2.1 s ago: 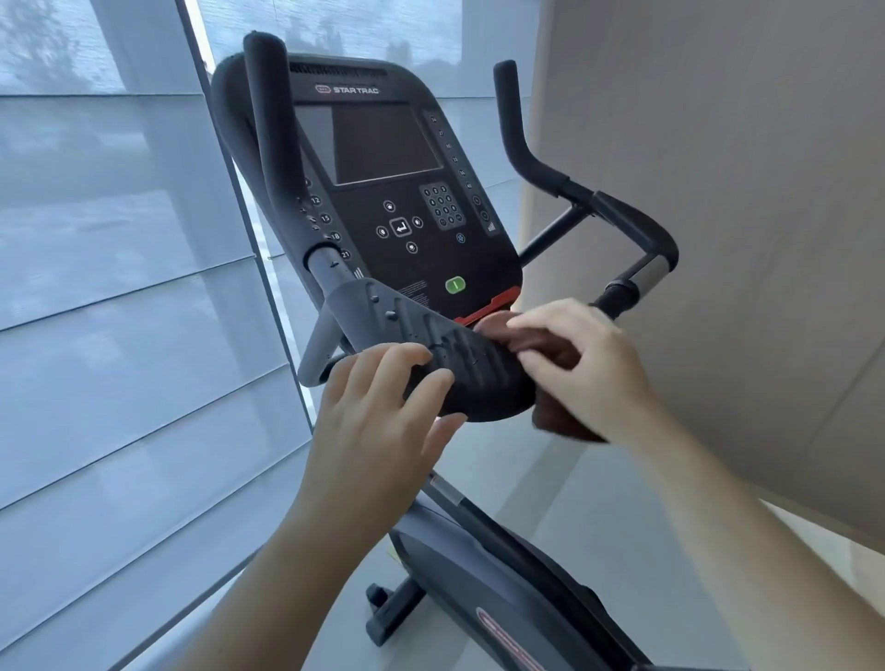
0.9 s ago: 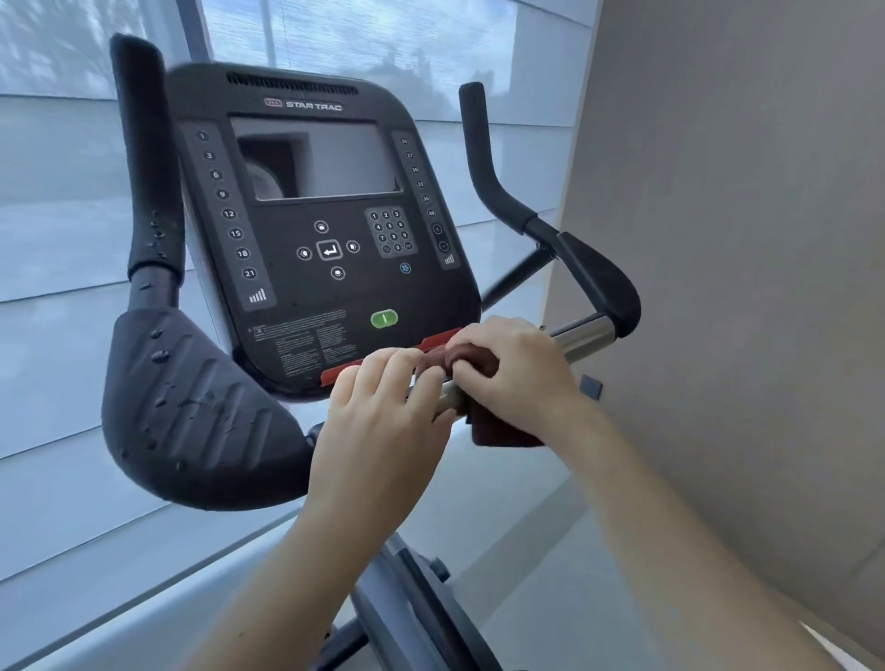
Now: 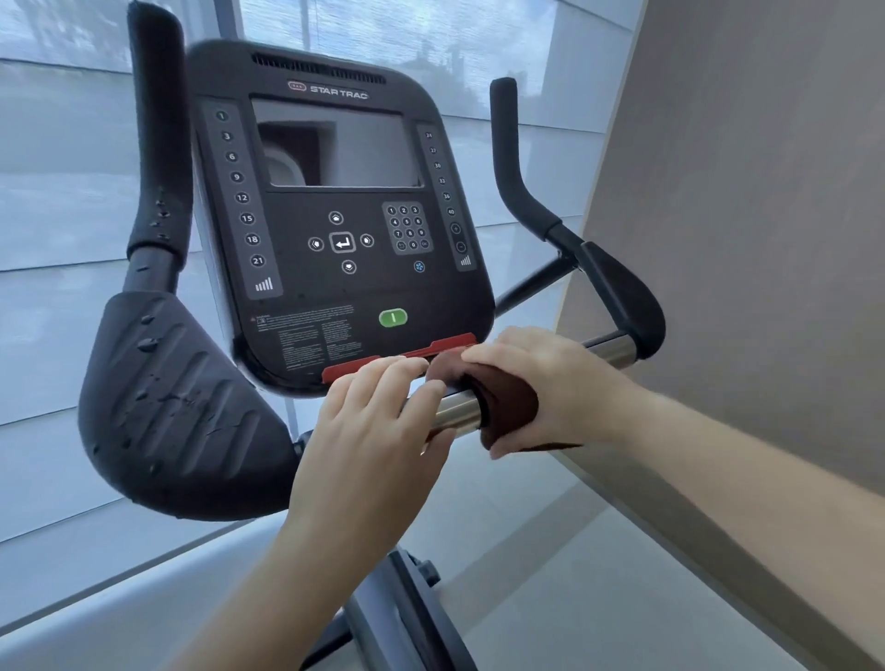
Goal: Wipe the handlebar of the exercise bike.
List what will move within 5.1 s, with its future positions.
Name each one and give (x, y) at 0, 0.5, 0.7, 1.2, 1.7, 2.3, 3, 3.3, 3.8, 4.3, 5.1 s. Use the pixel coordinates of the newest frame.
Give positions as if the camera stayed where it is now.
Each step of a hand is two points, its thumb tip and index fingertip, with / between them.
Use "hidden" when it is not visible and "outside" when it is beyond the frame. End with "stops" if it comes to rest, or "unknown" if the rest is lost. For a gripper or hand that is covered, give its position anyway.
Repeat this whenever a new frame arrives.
brown cleaning cloth: (503, 396) (500, 397) (512, 397) (499, 401) (368, 472) (454, 430) (370, 449) (288, 405) (149, 459) (132, 446) (112, 453)
left hand: (433, 440)/(423, 401) (428, 441)/(424, 406) (428, 443)/(418, 404) (415, 437)/(418, 398) (291, 454)/(295, 423) (292, 455)/(294, 437) (188, 477)/(169, 405) (118, 450)/(128, 373) (103, 437)/(135, 358) (101, 436)/(115, 358) (82, 410)/(139, 362)
right hand: (487, 449)/(458, 363) (480, 442)/(454, 369) (485, 447)/(449, 388) (475, 440)/(467, 357) (310, 427)/(301, 395) (420, 380)/(402, 372) (341, 399)/(324, 390) (282, 319)/(282, 296) (134, 406)/(179, 365) (127, 370)/(173, 346) (128, 382)/(164, 348)

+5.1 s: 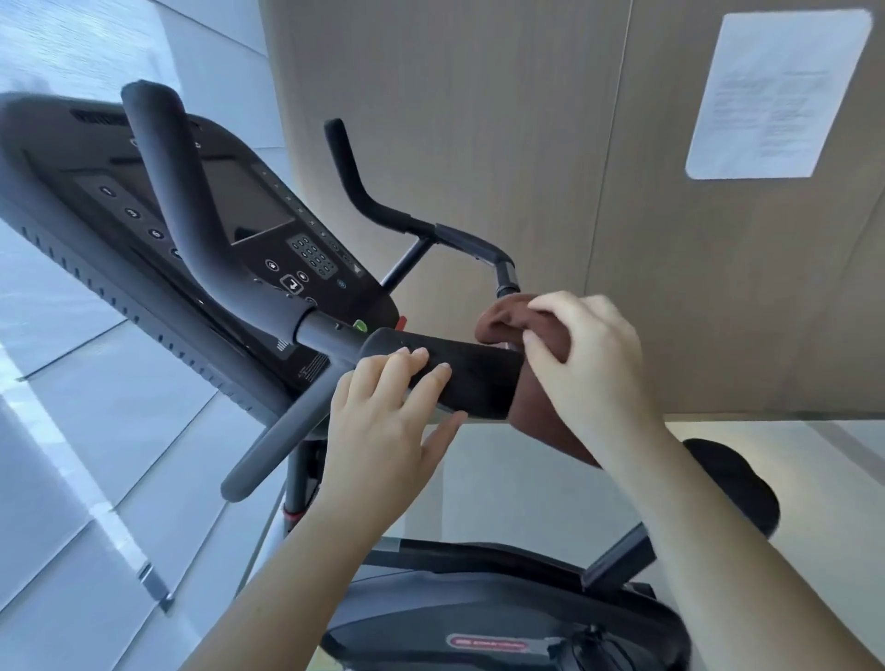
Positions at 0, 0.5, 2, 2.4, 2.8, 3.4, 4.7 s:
brown cleaning cloth: (539, 371) (494, 385) (445, 366) (478, 374) (502, 384) (480, 365) (452, 386)
left hand: (456, 403)/(434, 370) (450, 406)/(435, 370) (394, 389)/(383, 349) (387, 385)/(381, 351) (391, 382)/(380, 354) (403, 390)/(380, 354) (351, 395)/(376, 360)
right hand: (535, 327)/(530, 306) (457, 332)/(445, 328) (407, 353)/(382, 334) (444, 365)/(418, 352) (474, 374)/(449, 359) (440, 346)/(419, 334) (455, 361)/(450, 339)

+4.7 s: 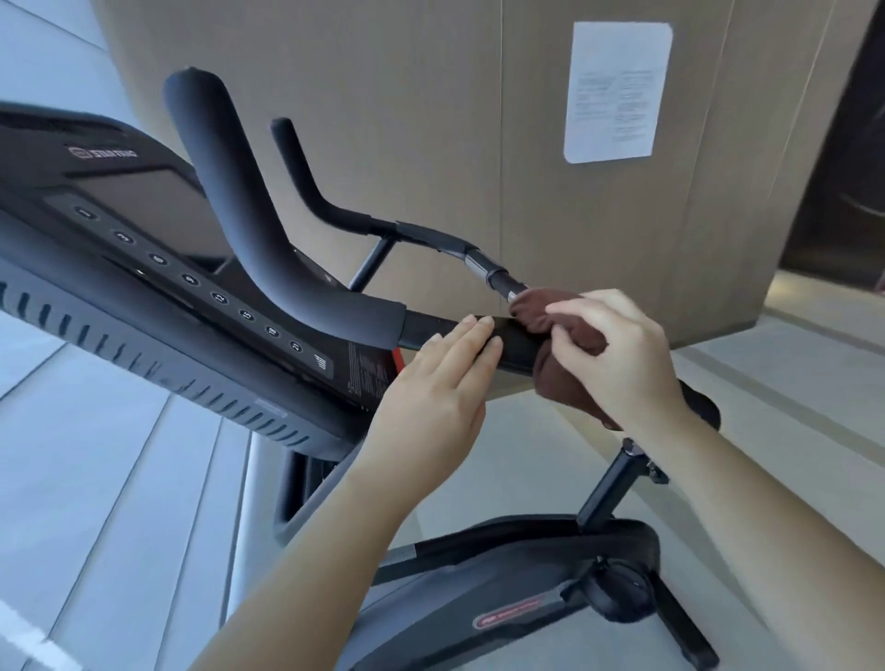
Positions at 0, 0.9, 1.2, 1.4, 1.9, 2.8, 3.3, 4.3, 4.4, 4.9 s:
brown cleaning cloth: (560, 353) (460, 341) (481, 341) (457, 345) (372, 309) (288, 234) (308, 258) (317, 291) (304, 247) (234, 169)
left hand: (462, 385)/(483, 345) (401, 347)/(407, 317) (402, 350)/(402, 317) (397, 352)/(401, 320) (274, 278)/(267, 232) (205, 195)/(165, 94) (193, 181)/(181, 104) (196, 184)/(185, 111) (183, 184)/(183, 120) (139, 277)/(145, 265)
right hand: (558, 330)/(548, 311) (411, 300)/(403, 303) (413, 299)/(406, 306) (417, 312)/(405, 309) (303, 298)/(305, 262) (234, 258)/(231, 139) (264, 301)/(237, 192) (286, 341)/(251, 249) (256, 258)/(252, 150) (185, 183)/(213, 65)

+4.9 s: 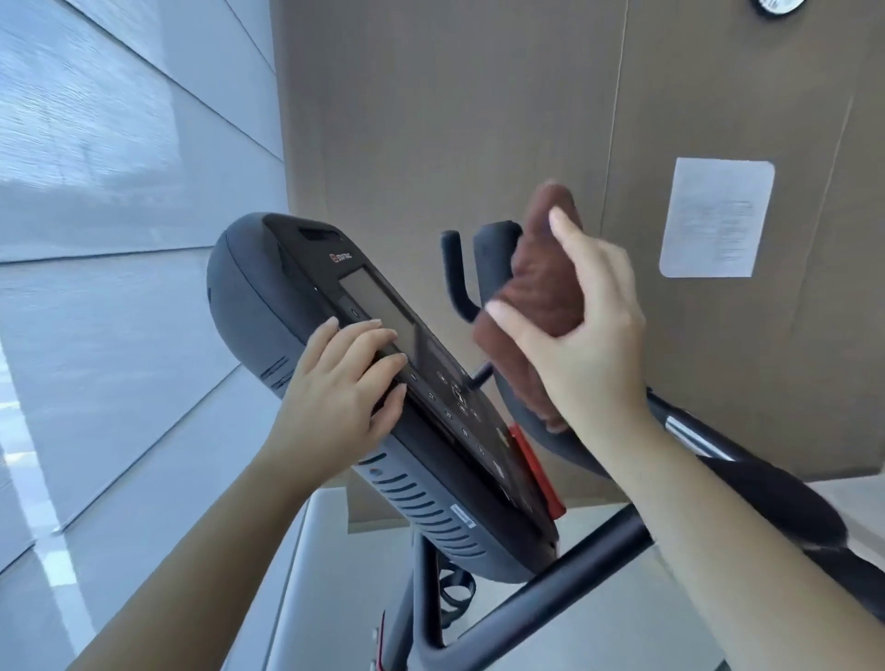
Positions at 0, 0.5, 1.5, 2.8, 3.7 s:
brown cleaning cloth: (536, 304) (513, 299) (530, 374) (555, 287) (569, 341)
left hand: (392, 376)/(390, 363) (390, 367)/(386, 358) (402, 363)/(415, 346) (544, 370)/(503, 286) (542, 364)/(498, 289)
right hand: (489, 311)/(543, 224) (476, 292)/(535, 217) (485, 388)/(522, 292) (559, 273)/(510, 245) (535, 341)/(511, 261)

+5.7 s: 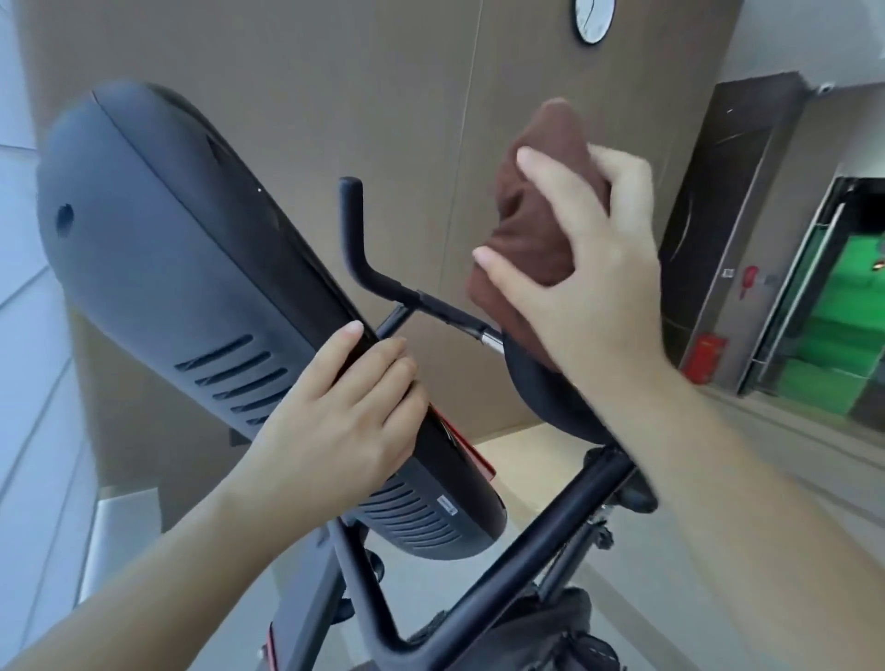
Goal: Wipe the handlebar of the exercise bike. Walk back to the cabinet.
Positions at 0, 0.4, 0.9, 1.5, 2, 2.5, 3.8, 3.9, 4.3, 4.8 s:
brown cleaning cloth: (542, 232) (544, 317) (548, 353) (603, 416) (664, 436) (731, 503) outside outside outside outside
left hand: (405, 400)/(398, 388) (409, 391)/(398, 379) (431, 378)/(421, 377) (568, 381)/(564, 359) (593, 451)/(570, 406) (703, 535)/(668, 496) (826, 658)/(835, 625) (880, 659)/outside outside outside
right hand: (490, 245)/(529, 155) (501, 311)/(567, 243) (506, 347)/(567, 288) (574, 444)/(581, 375) (643, 452)/(641, 397) (711, 529)/(709, 464) outside/(860, 622) outside outside outside

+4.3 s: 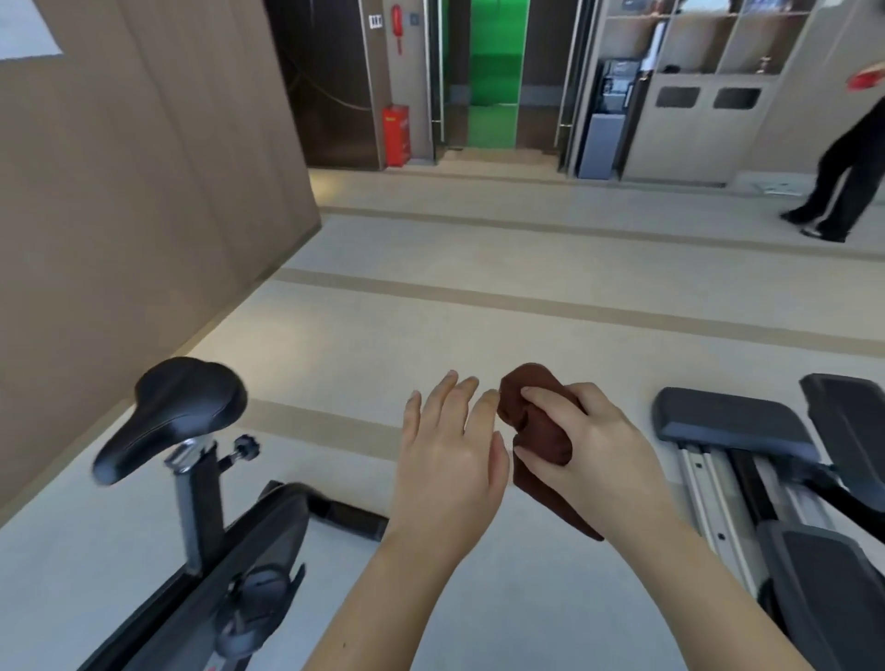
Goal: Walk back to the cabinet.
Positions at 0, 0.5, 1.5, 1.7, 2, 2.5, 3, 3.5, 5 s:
brown cleaning cloth: (545, 440) (528, 296) (565, 167) (557, 159) (537, 139) (551, 116) (585, 100) (580, 82) (630, 64)
left hand: (490, 433)/(489, 405) (484, 299)/(485, 275) (541, 171)/(543, 160) (535, 162)/(536, 152) (518, 144)/(519, 136) (538, 116)/(539, 110) (570, 96)/(571, 91) (570, 82)/(571, 78) (621, 63)/(622, 61)
right hand: (519, 453)/(521, 394) (512, 302)/(516, 271) (556, 169)/(561, 153) (549, 161)/(553, 147) (530, 140)/(534, 129) (545, 118)/(550, 109) (579, 102)/(584, 94) (575, 83)/(579, 76) (626, 65)/(630, 59)

